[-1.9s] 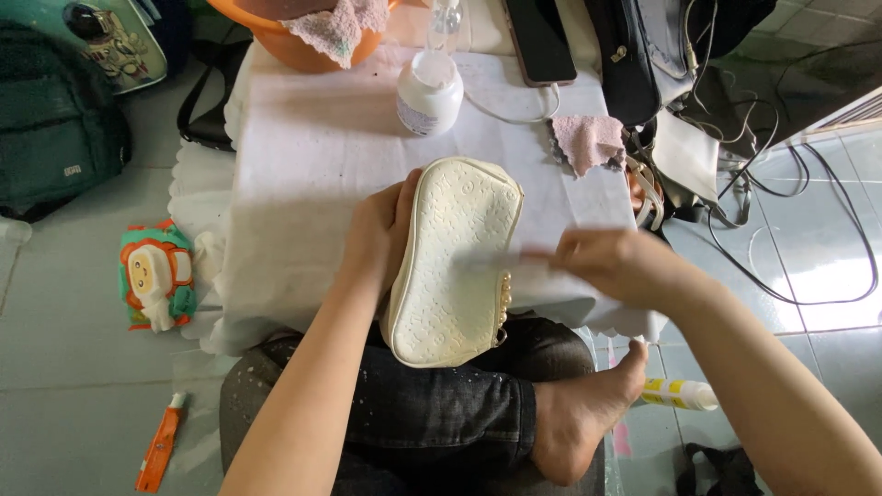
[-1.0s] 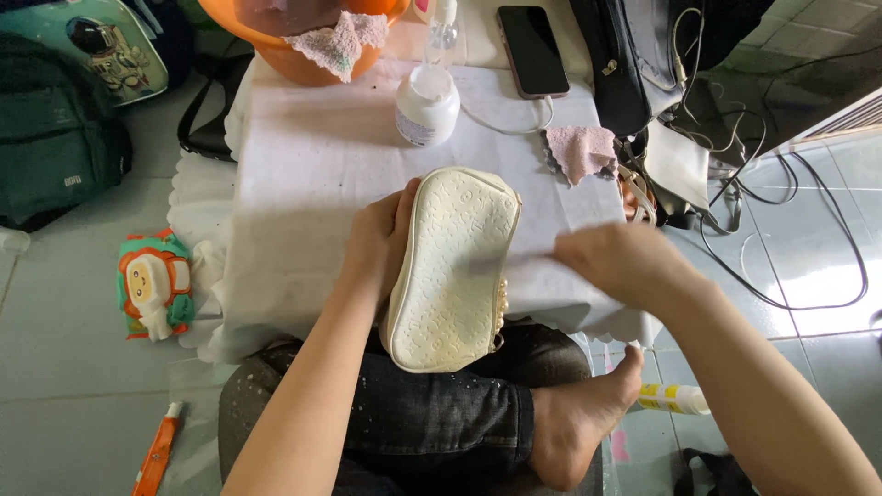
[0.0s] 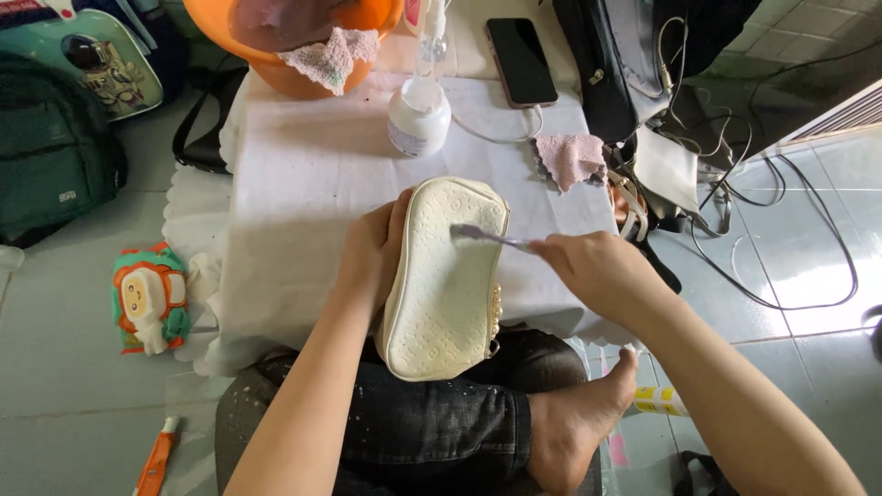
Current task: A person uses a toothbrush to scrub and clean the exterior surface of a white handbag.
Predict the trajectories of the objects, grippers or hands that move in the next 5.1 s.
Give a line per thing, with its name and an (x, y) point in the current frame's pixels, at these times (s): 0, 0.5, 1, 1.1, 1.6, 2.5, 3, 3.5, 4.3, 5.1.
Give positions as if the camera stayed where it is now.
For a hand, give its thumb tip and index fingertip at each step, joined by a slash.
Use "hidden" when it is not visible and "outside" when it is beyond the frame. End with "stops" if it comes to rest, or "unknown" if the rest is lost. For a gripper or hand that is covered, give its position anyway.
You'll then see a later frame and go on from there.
purple toothbrush: (507, 241) (528, 217) (480, 301) (507, 263) (507, 279) (507, 276) (511, 271) (508, 299) (465, 364) (453, 366)
left hand: (407, 187)/(421, 243) (409, 190)/(422, 246) (413, 188)/(424, 245) (412, 189)/(424, 245) (413, 189)/(423, 248) (411, 190)/(424, 248) (413, 191)/(425, 249) (413, 189)/(425, 246) (414, 195)/(423, 229) (417, 192)/(430, 214)
right hand: (538, 235)/(565, 267) (556, 222)/(570, 249) (526, 294)/(529, 299) (532, 290)/(537, 296) (534, 281)/(540, 289) (543, 276)/(543, 279) (536, 283)/(547, 298) (530, 317)/(543, 340) (496, 371)/(497, 397) (475, 377)/(474, 409)

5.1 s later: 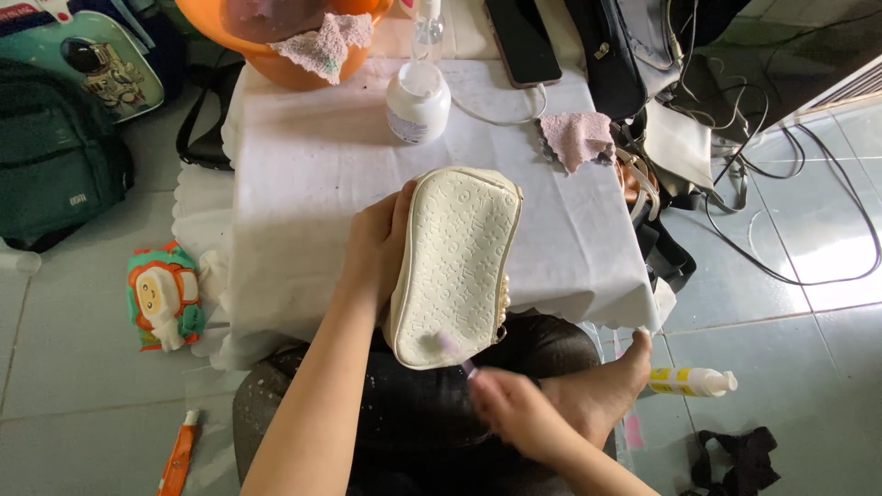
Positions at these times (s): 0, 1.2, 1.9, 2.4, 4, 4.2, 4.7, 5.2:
white handbag with pearl handle: (452, 267) (451, 271) (451, 278) (453, 281) (450, 287) (447, 283) (451, 275) (454, 268)
purple toothbrush: (462, 358) (438, 377) (471, 360) (469, 362) (478, 344) (444, 367) (463, 354) (472, 338)
left hand: (412, 187)/(429, 208) (412, 193)/(426, 220) (409, 196)/(425, 216) (410, 198)/(426, 216) (406, 200)/(423, 230) (407, 197)/(426, 235) (408, 197)/(424, 227) (410, 192)/(425, 227)
right hand: (484, 368)/(485, 400) (466, 384)/(457, 431) (468, 388)/(457, 434) (466, 392)/(446, 411) (471, 384)/(462, 402) (486, 368)/(475, 404) (466, 378)/(456, 422) (464, 368)/(459, 417)

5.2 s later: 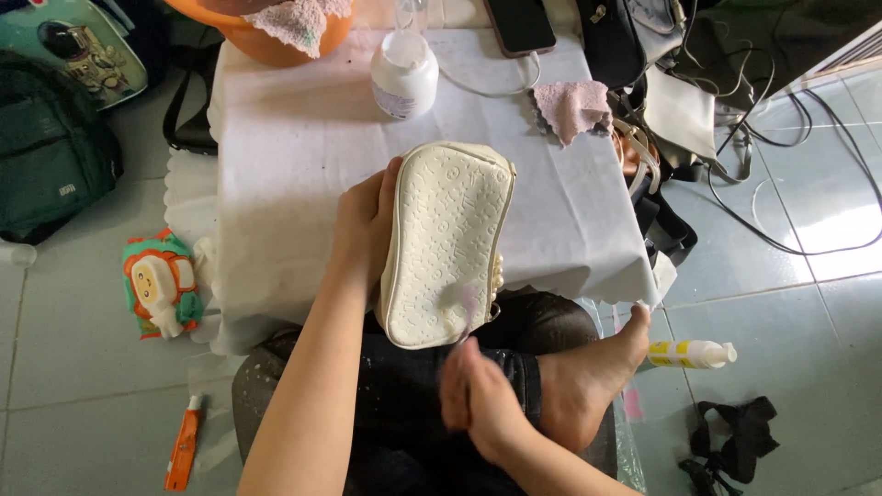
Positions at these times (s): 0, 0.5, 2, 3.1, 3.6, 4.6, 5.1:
purple toothbrush: (467, 317) (465, 310) (410, 351) (405, 323) (464, 342) (431, 345) (488, 313)
right hand: (460, 348)/(455, 396) (458, 346)/(445, 396) (417, 367)/(419, 413) (408, 358)/(404, 403) (462, 365)/(452, 409) (456, 349)/(447, 400) (490, 332)/(484, 376)

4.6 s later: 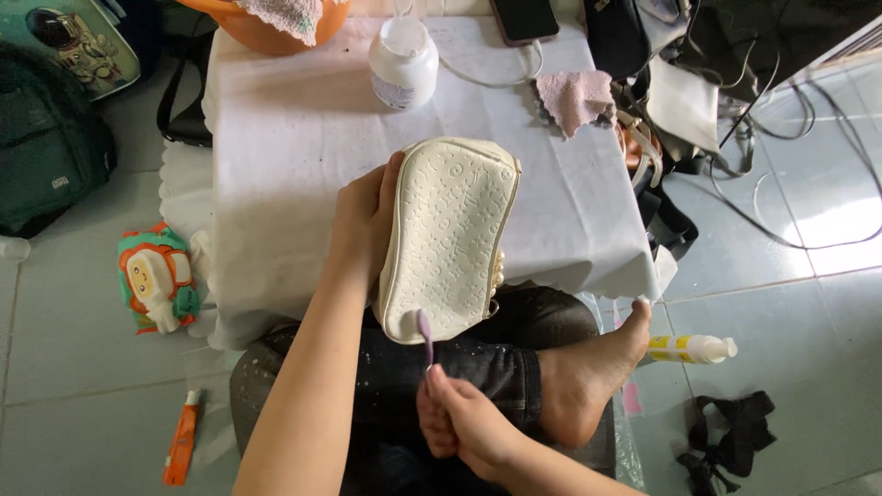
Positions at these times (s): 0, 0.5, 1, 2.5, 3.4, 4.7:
white handbag with pearl handle: (446, 238) (437, 244) (442, 238) (421, 237) (424, 239) (413, 238)
purple toothbrush: (427, 342) (485, 310) (492, 297) (497, 266) (457, 173) (458, 204)
left hand: (398, 158)/(413, 197) (390, 162)/(407, 201) (394, 156)/(412, 190) (318, 171)/(325, 135) (334, 164)/(369, 146) (325, 166)/(351, 145)
right hand: (453, 345)/(444, 396) (487, 328)/(480, 373) (499, 328)/(491, 330) (533, 342)/(513, 293) (491, 248)/(470, 207) (501, 282)/(480, 239)

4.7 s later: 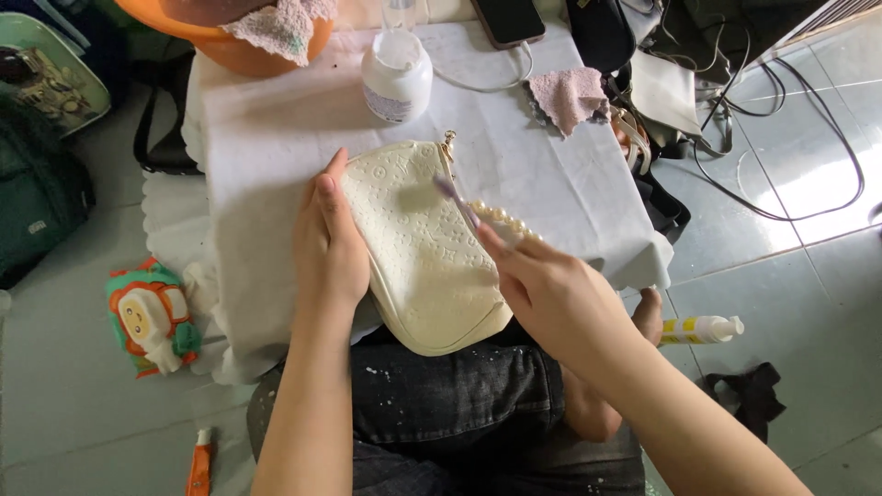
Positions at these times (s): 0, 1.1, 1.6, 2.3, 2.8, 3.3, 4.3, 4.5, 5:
purple toothbrush: (462, 205) (474, 195) (490, 247) (474, 206) (506, 260) (492, 244) (470, 332) (502, 323) (462, 322)
left hand: (325, 182)/(348, 155) (414, 347)/(378, 241) (389, 304)/(358, 249) (405, 316)/(363, 232) (406, 308)/(366, 234) (398, 322)/(376, 236) (430, 353)/(397, 239) (419, 342)/(393, 240) (415, 338)/(380, 234)
right hand: (513, 280)/(487, 239) (514, 265)/(496, 224) (537, 324)/(516, 265) (506, 274)/(504, 263) (549, 330)/(534, 286) (536, 312)/(515, 264) (529, 397)/(502, 347) (562, 372)/(531, 338) (554, 334)/(502, 321)

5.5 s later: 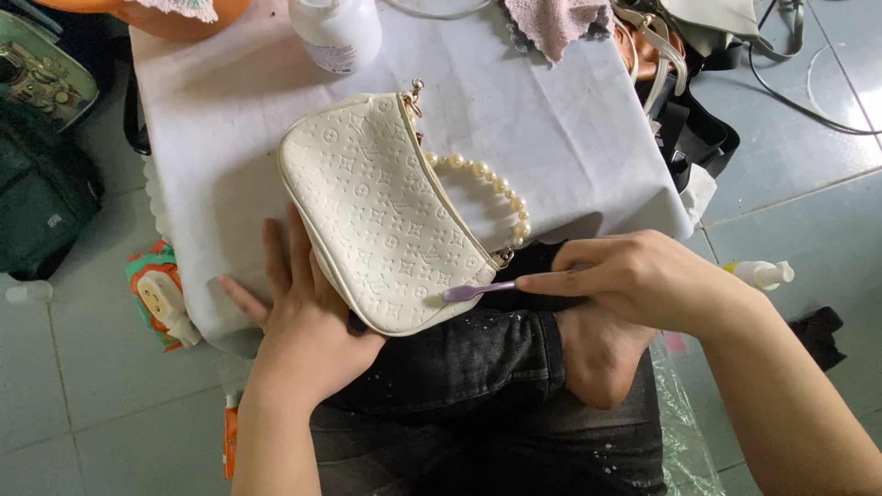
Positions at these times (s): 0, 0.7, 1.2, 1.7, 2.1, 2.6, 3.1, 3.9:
right hand: (576, 294)/(523, 287) (568, 283)/(512, 282) (558, 271)/(494, 281) (559, 258)/(505, 267) (563, 243)/(509, 260) (559, 257)/(514, 266) (553, 254)/(500, 268) (549, 268)/(502, 273)

